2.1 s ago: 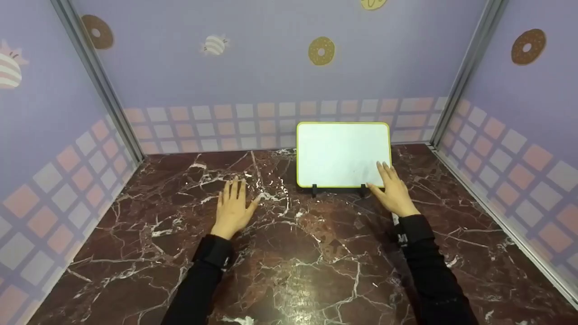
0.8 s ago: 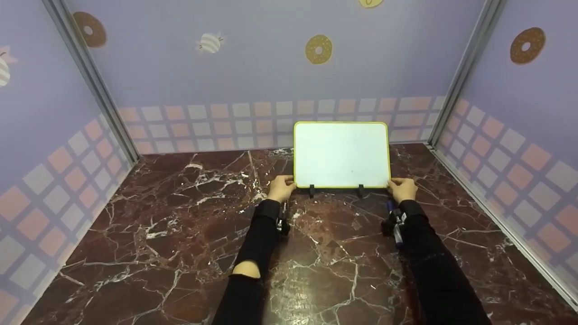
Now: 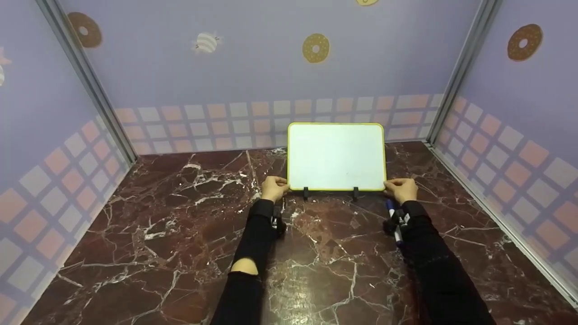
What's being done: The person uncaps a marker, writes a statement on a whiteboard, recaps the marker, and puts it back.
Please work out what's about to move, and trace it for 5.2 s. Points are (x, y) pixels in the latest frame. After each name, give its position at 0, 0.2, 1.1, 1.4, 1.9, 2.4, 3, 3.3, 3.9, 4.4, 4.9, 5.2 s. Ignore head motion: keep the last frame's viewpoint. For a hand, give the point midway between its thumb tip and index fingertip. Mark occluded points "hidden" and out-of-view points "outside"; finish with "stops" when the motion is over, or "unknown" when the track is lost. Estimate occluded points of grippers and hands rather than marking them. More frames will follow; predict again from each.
yellow-framed whiteboard: (336, 157) (332, 159) (317, 169) (312, 173) (303, 183) stops
white marker pen: (396, 227) (396, 227) (396, 227) (396, 227) (396, 227) (396, 227) (396, 227) (396, 227) (395, 226) (395, 225) (391, 202) (381, 190)
blue marker cap: (389, 205) (389, 205) hidden hidden hidden hidden hidden hidden (389, 204) (388, 204) (383, 186) (369, 173)
left hand: (286, 181) (282, 183) (265, 197) (258, 203) (248, 217) (246, 219) (244, 214) (224, 188) (218, 186) stops
right hand: (381, 179) (378, 181) (366, 193) (361, 198) (355, 207) (354, 208) (365, 201) (380, 197) (388, 208) (388, 207) (387, 195) (375, 184)

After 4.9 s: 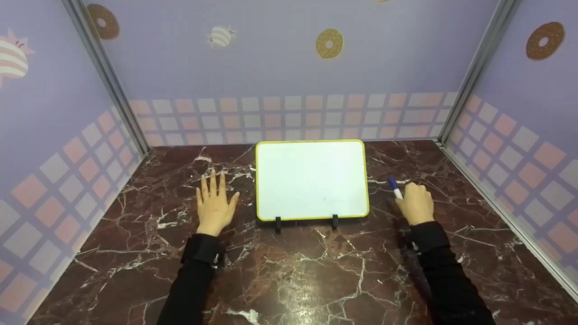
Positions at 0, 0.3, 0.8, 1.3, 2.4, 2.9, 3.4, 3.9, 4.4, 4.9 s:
white marker pen: (401, 200) (391, 187) (351, 190) (322, 214) (319, 216) (319, 217) (325, 208) stops
blue marker cap: (393, 183) (379, 170) (335, 187) (305, 216) (301, 217) (301, 218) (294, 211) (263, 189) (229, 196) (218, 214)
right hand: (397, 193) (385, 181) (348, 188) (319, 209) (315, 213) (316, 213) (322, 204) stops

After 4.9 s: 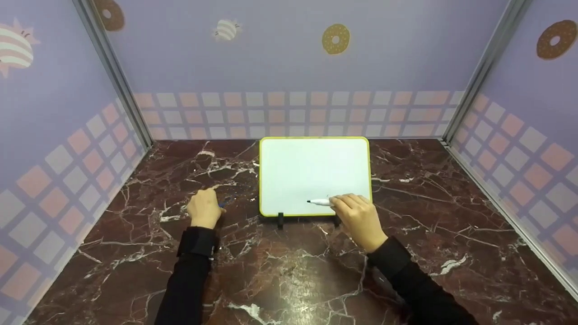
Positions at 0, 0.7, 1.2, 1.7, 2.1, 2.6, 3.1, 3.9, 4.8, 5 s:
white marker pen: (331, 202) (330, 203) (329, 204) (324, 209) (316, 216) (315, 216) (320, 204) (324, 206) (328, 204) (330, 200)
left hand: (217, 203) (217, 207) (237, 182) (304, 201) (312, 214) (310, 215) (305, 208) (307, 208) (297, 196) (268, 176)
right hand: (328, 198) (327, 198) (326, 200) (321, 205) (312, 214) (312, 212) (328, 192) (323, 196) (328, 196) (332, 189)

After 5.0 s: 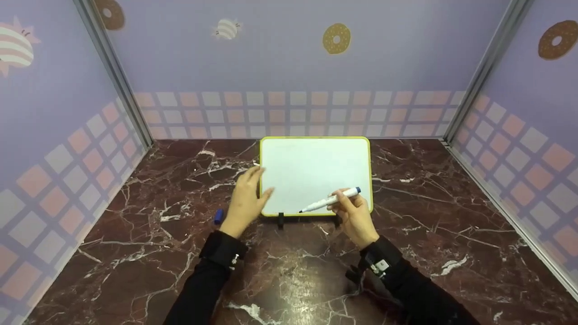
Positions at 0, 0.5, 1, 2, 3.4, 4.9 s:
white marker pen: (331, 200) (319, 176) (303, 172) (295, 178) (300, 172) (303, 181)
left hand: (268, 176) (258, 190) stops
right hand: (332, 189) (316, 167) (289, 164) (282, 174) (288, 166) (291, 174)

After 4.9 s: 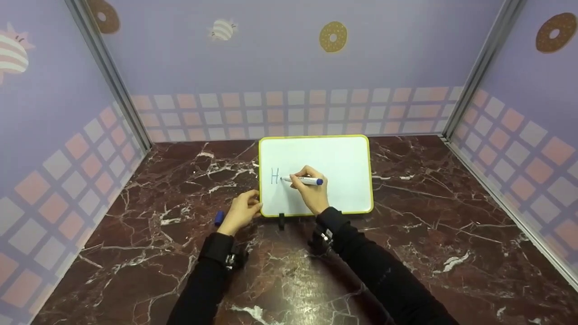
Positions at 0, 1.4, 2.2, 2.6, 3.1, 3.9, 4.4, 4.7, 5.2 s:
white marker pen: (303, 181) (311, 176) (310, 179) (314, 180) (317, 171) (324, 179) (325, 177) (327, 181) (330, 175)
right hand: (290, 174) (298, 169) (297, 172) (302, 173) (304, 164) (311, 173) (313, 171) (315, 175) (319, 168)

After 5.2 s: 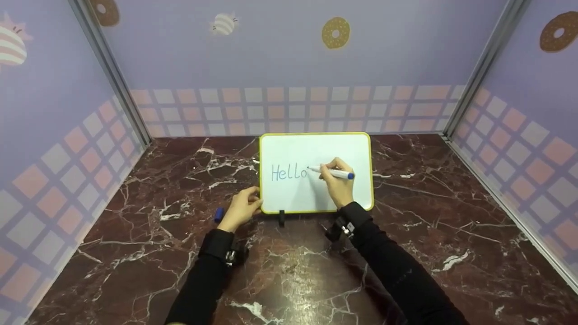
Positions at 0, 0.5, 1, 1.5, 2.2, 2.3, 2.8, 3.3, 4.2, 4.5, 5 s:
white marker pen: (331, 172) (342, 173) (341, 174) (345, 173) (348, 174) (348, 171) (354, 172) (354, 175) (361, 172) stops
right hand: (320, 166) (331, 167) (330, 167) (335, 168) (338, 168) (338, 166) (344, 166) (346, 169) (352, 165) (349, 165) (351, 170)

